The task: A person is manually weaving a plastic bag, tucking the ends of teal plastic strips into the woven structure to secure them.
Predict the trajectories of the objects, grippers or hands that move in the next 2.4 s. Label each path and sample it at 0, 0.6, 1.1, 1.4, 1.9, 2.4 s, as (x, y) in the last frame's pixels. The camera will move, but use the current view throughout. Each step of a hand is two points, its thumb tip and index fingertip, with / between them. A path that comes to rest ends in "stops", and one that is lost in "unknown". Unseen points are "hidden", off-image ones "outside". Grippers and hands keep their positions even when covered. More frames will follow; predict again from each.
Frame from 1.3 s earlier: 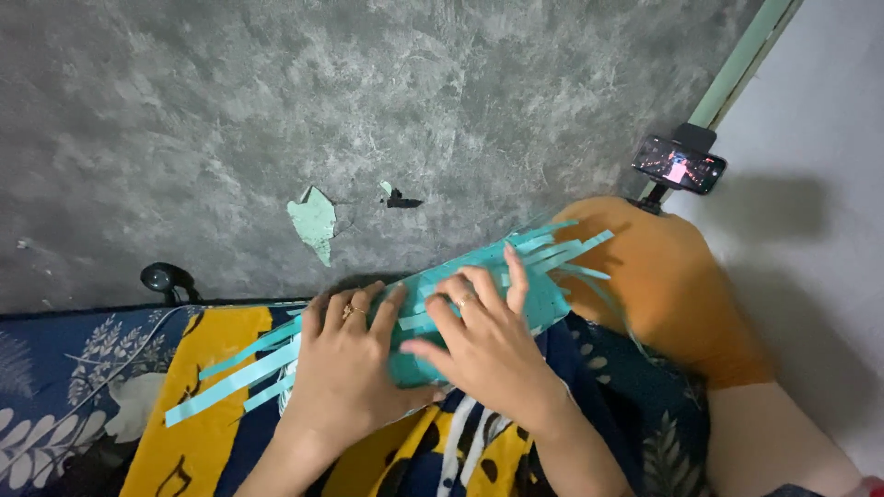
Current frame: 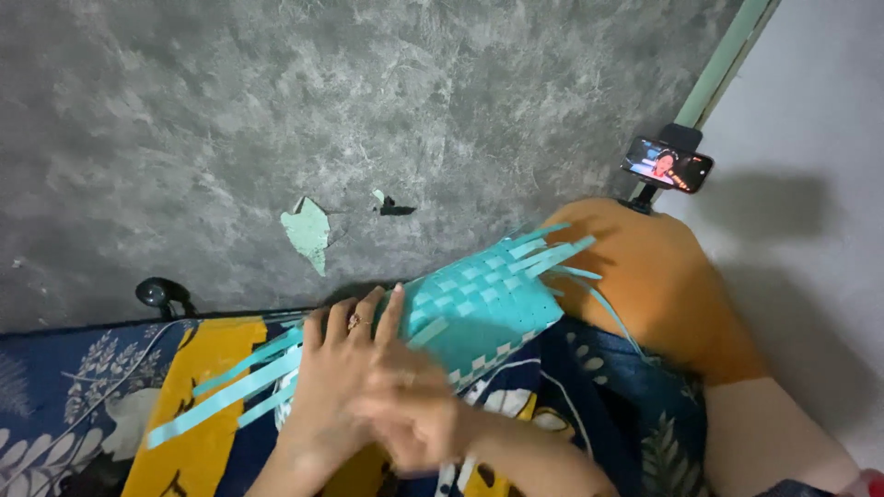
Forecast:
light teal plastic strip: (430, 333) (405, 381) (431, 325) (427, 337) (440, 328) (472, 330)
left hand: (422, 360)/(397, 289) (428, 368)/(385, 286) (431, 372)/(388, 297) (437, 385)/(394, 309) stops
right hand: (364, 364)/(354, 371) (552, 286)/(533, 262) (425, 315)/(465, 322) (423, 319)/(458, 328) (433, 315)/(466, 336) (430, 327)/(470, 333)

